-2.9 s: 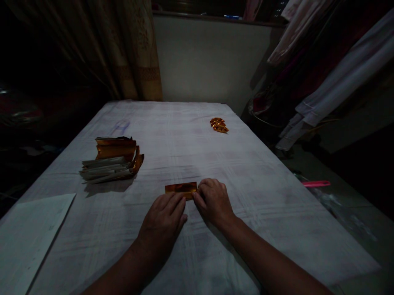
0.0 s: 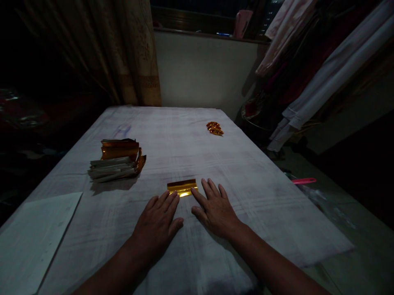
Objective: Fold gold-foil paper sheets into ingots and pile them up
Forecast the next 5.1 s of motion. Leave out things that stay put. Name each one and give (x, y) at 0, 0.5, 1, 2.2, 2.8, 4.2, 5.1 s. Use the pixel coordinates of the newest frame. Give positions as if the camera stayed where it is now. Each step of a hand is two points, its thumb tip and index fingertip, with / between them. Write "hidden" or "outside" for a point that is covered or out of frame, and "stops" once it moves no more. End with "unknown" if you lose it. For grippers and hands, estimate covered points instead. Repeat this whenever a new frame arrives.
gold-foil paper sheet: (182, 188) (183, 189) (183, 189) (181, 189) (181, 190) (182, 200) (182, 201)
left hand: (181, 218)/(180, 198) (171, 217)/(174, 199) (170, 215)/(175, 200) (170, 206)/(174, 200) (166, 196)/(163, 187) (165, 208)/(175, 203) (174, 218)/(177, 208)
right hand: (191, 208)/(191, 189) (191, 208)/(192, 190) (179, 219)/(178, 196) (198, 203)/(192, 191) (195, 191)/(192, 184) (191, 210)/(189, 199) (194, 201)/(193, 200)

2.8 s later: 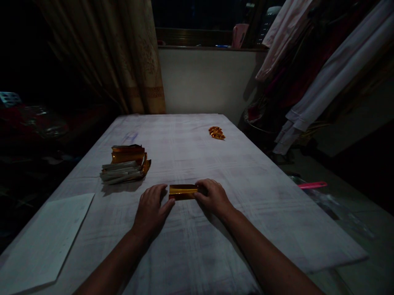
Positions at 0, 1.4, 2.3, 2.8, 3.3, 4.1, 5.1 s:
gold-foil paper sheet: (183, 192) (184, 201) (184, 202) (184, 201) (184, 199) stops
left hand: (170, 197)/(167, 189) (168, 208)/(178, 205) (176, 218)/(179, 209) (178, 213)/(180, 210) (177, 209)/(178, 213) (181, 211)/(187, 204) (183, 214)/(187, 203)
right hand: (197, 194)/(194, 186) (193, 211)/(191, 201) (196, 203)/(195, 202) (190, 216)/(189, 209) (193, 205)/(191, 208) (195, 195)/(199, 200) (196, 194)/(202, 200)

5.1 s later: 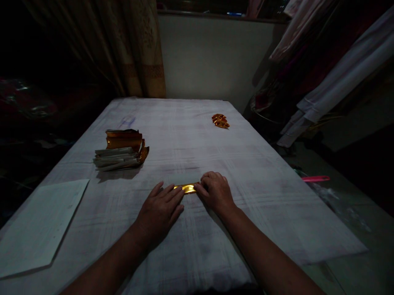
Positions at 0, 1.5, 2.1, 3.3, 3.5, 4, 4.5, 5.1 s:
left hand: (181, 204)/(186, 193) (181, 204)/(187, 193) (182, 204)/(186, 194) (178, 208)/(182, 195) (176, 208)/(181, 195) (174, 209)/(180, 195) (178, 182)/(178, 185) (180, 205)/(178, 199)
right hand: (195, 184)/(201, 190) (188, 188)/(193, 186) (197, 197)/(191, 183) (181, 215)/(181, 189) (180, 222)/(179, 192) (200, 209)/(196, 189) (197, 176)/(193, 169) (192, 174)/(181, 166)

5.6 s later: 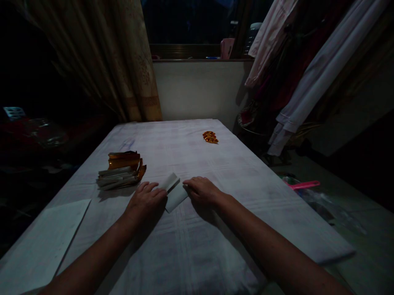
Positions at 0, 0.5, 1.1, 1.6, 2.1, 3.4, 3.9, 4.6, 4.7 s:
left hand: (161, 198)/(166, 197) (169, 215)/(169, 199) (164, 205)/(165, 205) (166, 208)/(174, 201) (178, 220)/(181, 200) (179, 221)/(180, 200) (177, 219)/(178, 201) (172, 222)/(172, 203) (171, 222)/(172, 203)
right hand: (187, 189)/(182, 185) (185, 201)/(181, 199) (183, 200)/(180, 201) (182, 194)/(183, 197) (180, 193)/(182, 197) (184, 191)/(181, 191) (181, 202)/(176, 197) (172, 219)/(172, 200) (175, 218)/(174, 199)

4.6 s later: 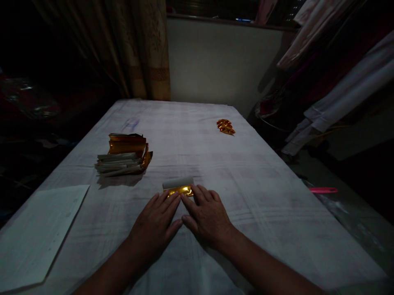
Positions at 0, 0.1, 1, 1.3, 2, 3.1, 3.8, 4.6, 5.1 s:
gold-foil paper sheet: (179, 188) (179, 188) (179, 189) (179, 189) (199, 194) (196, 196) (197, 194) (196, 190) (195, 190)
left hand: (181, 221)/(181, 198) (180, 220)/(182, 199) (171, 223)/(173, 201) (164, 223)/(169, 202) (191, 228)/(198, 209) (184, 213)/(191, 205) (186, 208)/(188, 206) (185, 200)/(183, 204) (185, 199)/(182, 203)
right hand: (181, 217)/(181, 195) (184, 216)/(183, 195) (192, 212)/(189, 193) (191, 212)/(189, 195) (202, 216)/(196, 196) (196, 207)/(193, 207) (192, 204)/(192, 208) (194, 201)/(194, 205) (196, 199)/(196, 204)

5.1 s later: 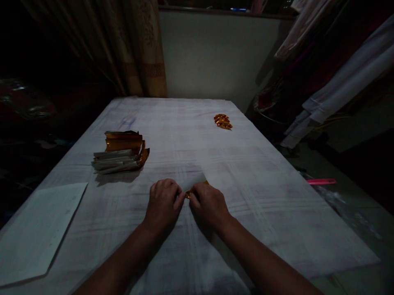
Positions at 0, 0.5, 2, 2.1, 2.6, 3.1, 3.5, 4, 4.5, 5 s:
gold-foil paper sheet: (193, 184) (193, 185) (196, 186) (196, 186) (198, 187) (200, 188) (197, 190) (191, 192) (191, 191) (191, 194)
left hand: (182, 193)/(180, 198) (183, 192)/(180, 197) (174, 202)/(186, 195) (169, 201)/(182, 193) (182, 201)/(191, 193) (194, 200)/(191, 195) (184, 195)/(185, 196) (182, 199)/(187, 196) (181, 200)/(187, 198) (187, 210)/(193, 198)
right hand: (193, 193)/(193, 198) (193, 196)/(192, 199) (196, 211)/(192, 202) (196, 211)/(192, 201) (195, 211)/(192, 201) (215, 199)/(206, 191) (211, 198)/(203, 191) (199, 204)/(197, 199) (201, 198)/(199, 198) (201, 201)/(200, 201)

